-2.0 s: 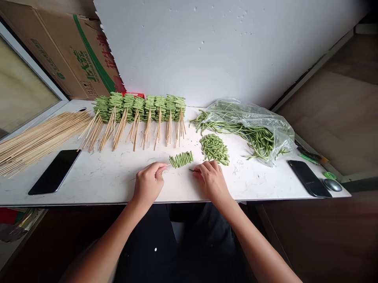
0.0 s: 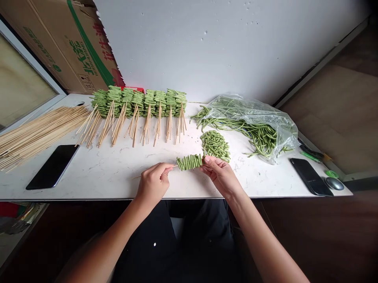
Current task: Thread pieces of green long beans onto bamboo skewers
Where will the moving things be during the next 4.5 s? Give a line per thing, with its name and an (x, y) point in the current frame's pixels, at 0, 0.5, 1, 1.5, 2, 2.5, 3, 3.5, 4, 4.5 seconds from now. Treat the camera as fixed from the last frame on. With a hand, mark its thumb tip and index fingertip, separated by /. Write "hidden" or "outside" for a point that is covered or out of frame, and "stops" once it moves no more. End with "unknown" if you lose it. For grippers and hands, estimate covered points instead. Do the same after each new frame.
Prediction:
bamboo skewer threaded with green bean pieces: (187, 163) (187, 163) (187, 164) (188, 165) (188, 166) (188, 166) (188, 163) (198, 165) (201, 166) (180, 154)
left hand: (166, 167)/(174, 168) (163, 169)/(174, 168) (164, 169)/(174, 169) (165, 169)/(174, 170) (166, 170)/(176, 170) (167, 170)/(177, 171) (167, 168)/(175, 168) (183, 175)/(187, 175) (167, 196)/(175, 195) (157, 193)/(160, 201)
right hand: (206, 158)/(203, 160) (205, 160)/(203, 160) (202, 161)/(201, 161) (201, 163)/(200, 159) (202, 162)/(201, 161) (203, 163)/(205, 153) (208, 156)/(204, 154) (194, 167)/(197, 174) (200, 165)/(206, 173) (215, 153)/(199, 161)

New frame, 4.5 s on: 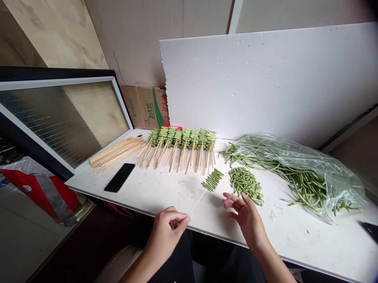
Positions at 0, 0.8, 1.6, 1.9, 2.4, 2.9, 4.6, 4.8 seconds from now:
bamboo skewer threaded with green bean pieces: (209, 186) (166, 138) hidden hidden hidden hidden hidden hidden
clear plastic bag of long beans: (298, 169) (298, 169) (298, 169) (298, 169) (290, 164) (286, 165) (284, 161) (281, 167)
left hand: (188, 217)/(189, 226) (174, 150)/(174, 150) (171, 151)/(170, 152) (173, 152)/(169, 151) (180, 177)/(179, 177) (201, 197)/(202, 196) (203, 201)/(202, 205) (203, 200)/(202, 205)
right hand: (242, 192)/(226, 197) (237, 194)/(228, 203) (243, 194)/(240, 195) (259, 191)/(253, 192) (285, 169)/(282, 163) (296, 157)/(292, 150) (301, 147)/(300, 151) (308, 142)/(307, 145)

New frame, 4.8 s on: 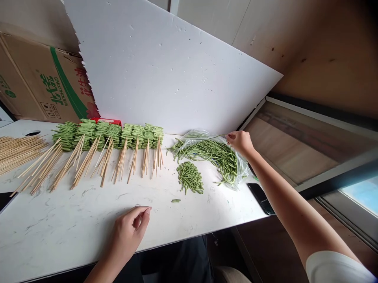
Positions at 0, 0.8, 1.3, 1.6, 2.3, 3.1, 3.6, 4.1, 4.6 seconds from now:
whole green long bean: hidden (168, 155) (108, 202) (115, 200) (94, 209) (104, 195) stops
left hand: (150, 211)/(150, 215) (131, 223)/(127, 209) (82, 209)/(94, 207) (77, 196)/(92, 196) (162, 213)/(166, 194) (170, 211)/(173, 210) (173, 208)/(171, 214) (168, 204)/(171, 205) (169, 204)/(169, 191)
right hand: (228, 136)/(227, 138) (189, 158)/(187, 159) (136, 230)/(135, 216) (173, 209)/(168, 208) (171, 205)/(169, 200) (175, 213)/(172, 211) (173, 212)/(171, 213) (196, 180)/(196, 179) (193, 177)/(191, 173)

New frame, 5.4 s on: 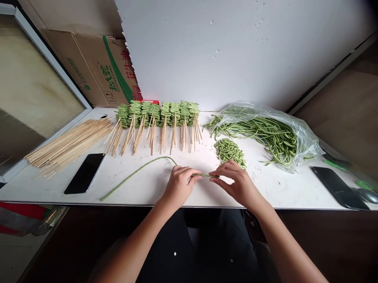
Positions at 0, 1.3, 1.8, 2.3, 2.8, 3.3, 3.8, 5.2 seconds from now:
whole green long bean: (155, 160) (150, 169) (151, 164) (153, 167) (156, 171) (158, 178) (156, 175) (159, 181)
left hand: (201, 177)/(201, 175) (200, 177)/(202, 178) (192, 176)/(199, 170) (198, 181)/(202, 173) (206, 185)/(205, 185) (209, 187)/(209, 192) (207, 186)/(207, 191) (203, 184)/(204, 175)
right hand: (212, 179)/(208, 174) (217, 178)/(213, 175) (215, 175)/(214, 170) (210, 181)/(208, 180) (209, 184)/(204, 183) (208, 186)/(208, 188) (211, 184)/(208, 188) (210, 184)/(208, 182)

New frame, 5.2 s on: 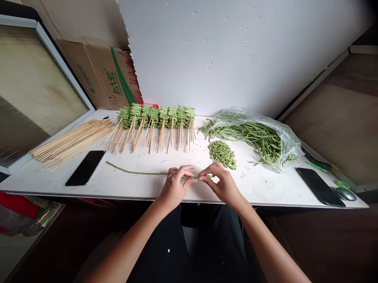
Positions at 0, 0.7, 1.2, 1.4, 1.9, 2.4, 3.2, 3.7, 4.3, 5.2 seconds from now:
whole green long bean: (155, 174) (153, 178) (156, 180) (155, 180) (152, 182) (155, 183) (154, 184) (155, 183) (157, 185) (156, 188)
left hand: (194, 178)/(196, 170) (197, 179)/(197, 180) (198, 179)/(200, 184) (198, 180)/(200, 185) (192, 176)/(194, 183) (198, 182)/(198, 189) (193, 177)/(194, 167) (192, 176)/(193, 173) (197, 180)/(199, 183) (192, 175)/(196, 173)
right hand: (200, 177)/(199, 176) (199, 179)/(195, 176) (200, 178)/(198, 181) (199, 179)/(199, 181) (204, 178)/(195, 178) (202, 179)/(200, 181) (218, 162)/(213, 163) (203, 176)/(201, 173) (204, 178)/(197, 181) (210, 167)/(205, 166)

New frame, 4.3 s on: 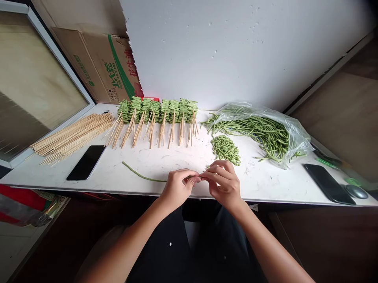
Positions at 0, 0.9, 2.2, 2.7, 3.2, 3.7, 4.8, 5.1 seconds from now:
left hand: (200, 176)/(202, 179) (194, 171)/(198, 168) (199, 175)/(202, 176) (197, 174)/(202, 175) (194, 170)/(198, 170) (196, 174)/(196, 160) (201, 177)/(203, 180) (197, 172)/(199, 172)
right hand: (207, 173)/(200, 176) (214, 162)/(208, 161) (204, 173)/(200, 174) (207, 169)/(206, 168) (212, 165)/(210, 163) (202, 175)/(200, 168) (204, 176)/(203, 179) (209, 169)/(208, 169)

